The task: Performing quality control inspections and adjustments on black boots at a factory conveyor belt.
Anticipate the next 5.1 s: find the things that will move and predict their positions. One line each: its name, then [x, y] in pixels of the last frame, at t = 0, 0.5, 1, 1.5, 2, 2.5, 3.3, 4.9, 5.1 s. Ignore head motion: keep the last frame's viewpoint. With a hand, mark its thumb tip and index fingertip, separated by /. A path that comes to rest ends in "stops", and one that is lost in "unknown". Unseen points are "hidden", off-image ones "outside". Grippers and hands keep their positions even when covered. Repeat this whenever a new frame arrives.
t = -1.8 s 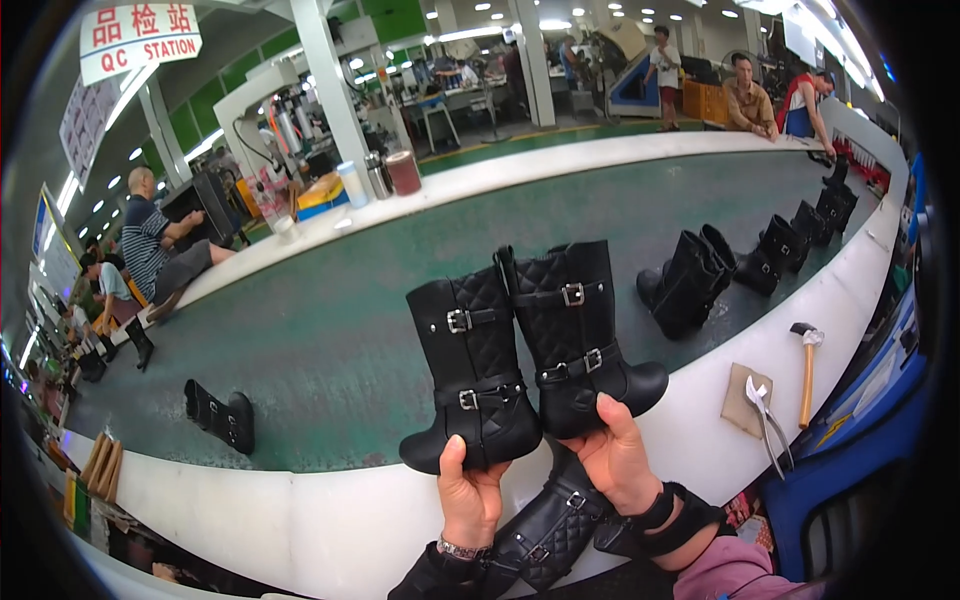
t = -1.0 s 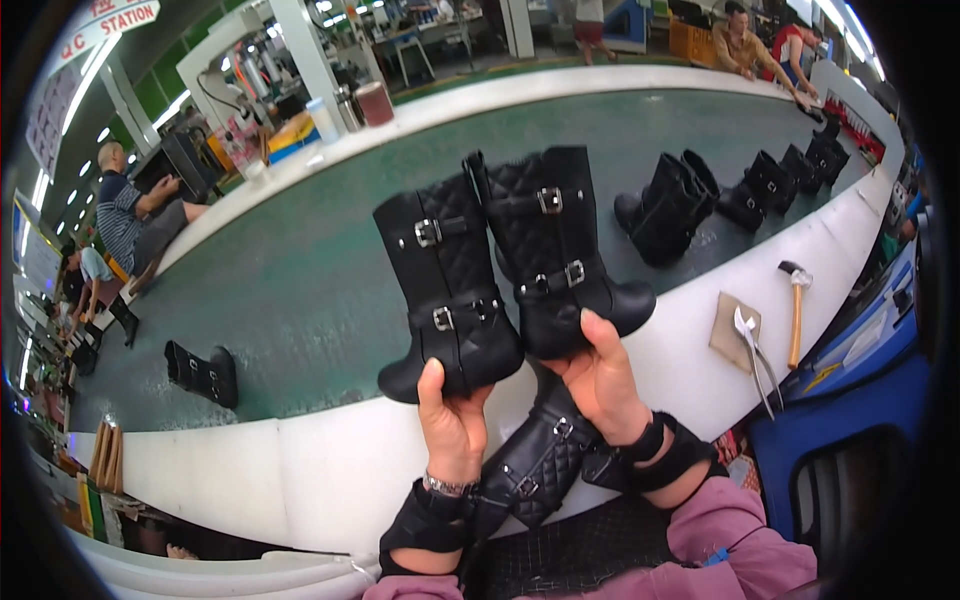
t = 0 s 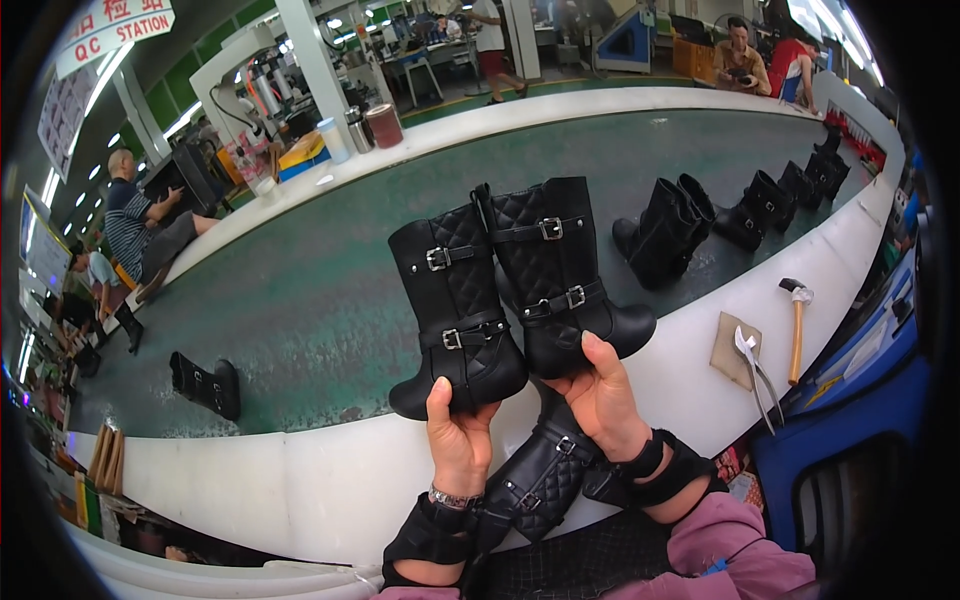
black quilted buckle boot: [456, 312] [455, 313] [452, 312] [451, 312] [444, 312] [435, 319] [433, 309] [416, 305] [420, 305]
black quilted buckle boot: [559, 279] [558, 279] [554, 278] [549, 278] [556, 269] [541, 264] [625, 322] [569, 242] [616, 226]
left hand: [438, 380]/[455, 358] [439, 380]/[454, 359] [437, 376]/[452, 355] [432, 378]/[448, 357] [424, 370]/[440, 351] [410, 380]/[430, 358] [419, 378]/[446, 352] [406, 366]/[435, 352] [404, 372]/[433, 352]

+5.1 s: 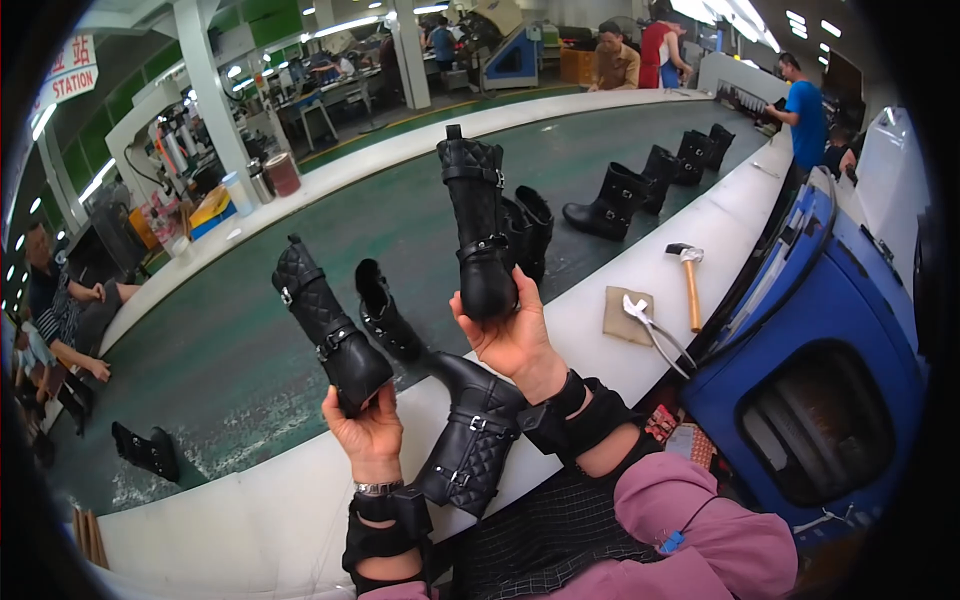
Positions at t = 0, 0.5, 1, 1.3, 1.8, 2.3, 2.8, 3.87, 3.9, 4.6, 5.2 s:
black quilted buckle boot: [330, 327] [334, 323] [348, 270] [456, 178] [380, 258] [340, 287] [409, 220] [503, 226] [510, 226] [569, 309] [521, 307]
black quilted buckle boot: [480, 228] [532, 216] [548, 215] [527, 218] [524, 230] [462, 255] [530, 186] [600, 216] [608, 216] [644, 295] [612, 271]
left hand: [327, 388]/[349, 368] [330, 383]/[352, 365] [352, 346]/[384, 314] [431, 281]/[491, 245] [369, 334]/[402, 306] [334, 352]/[363, 332] [377, 294]/[396, 273] [478, 289]/[491, 277] [481, 290]/[494, 278] [522, 344]/[562, 312] [484, 345]/[525, 306]
right hand: [522, 264]/[473, 275] [561, 259]/[512, 275] [577, 258]/[526, 272] [564, 263]/[517, 267] [562, 269]/[517, 278] [506, 287]/[462, 304] [584, 237]/[536, 234] [634, 265]/[592, 258] [637, 266]/[595, 259] [605, 282]/[566, 292] [644, 341]/[613, 298]

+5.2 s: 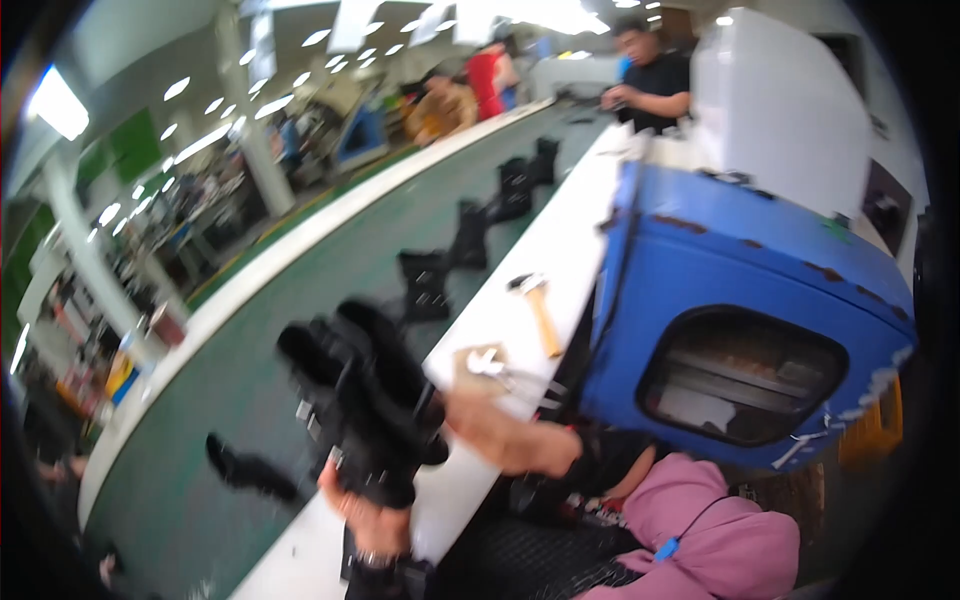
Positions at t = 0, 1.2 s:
black quilted buckle boot: [348, 420] [276, 366]
black quilted buckle boot: [393, 375] [311, 320]
left hand: [326, 462]/[354, 417] [279, 433]/[305, 396]
right hand: [440, 429]/[411, 394] [334, 416]/[322, 189]

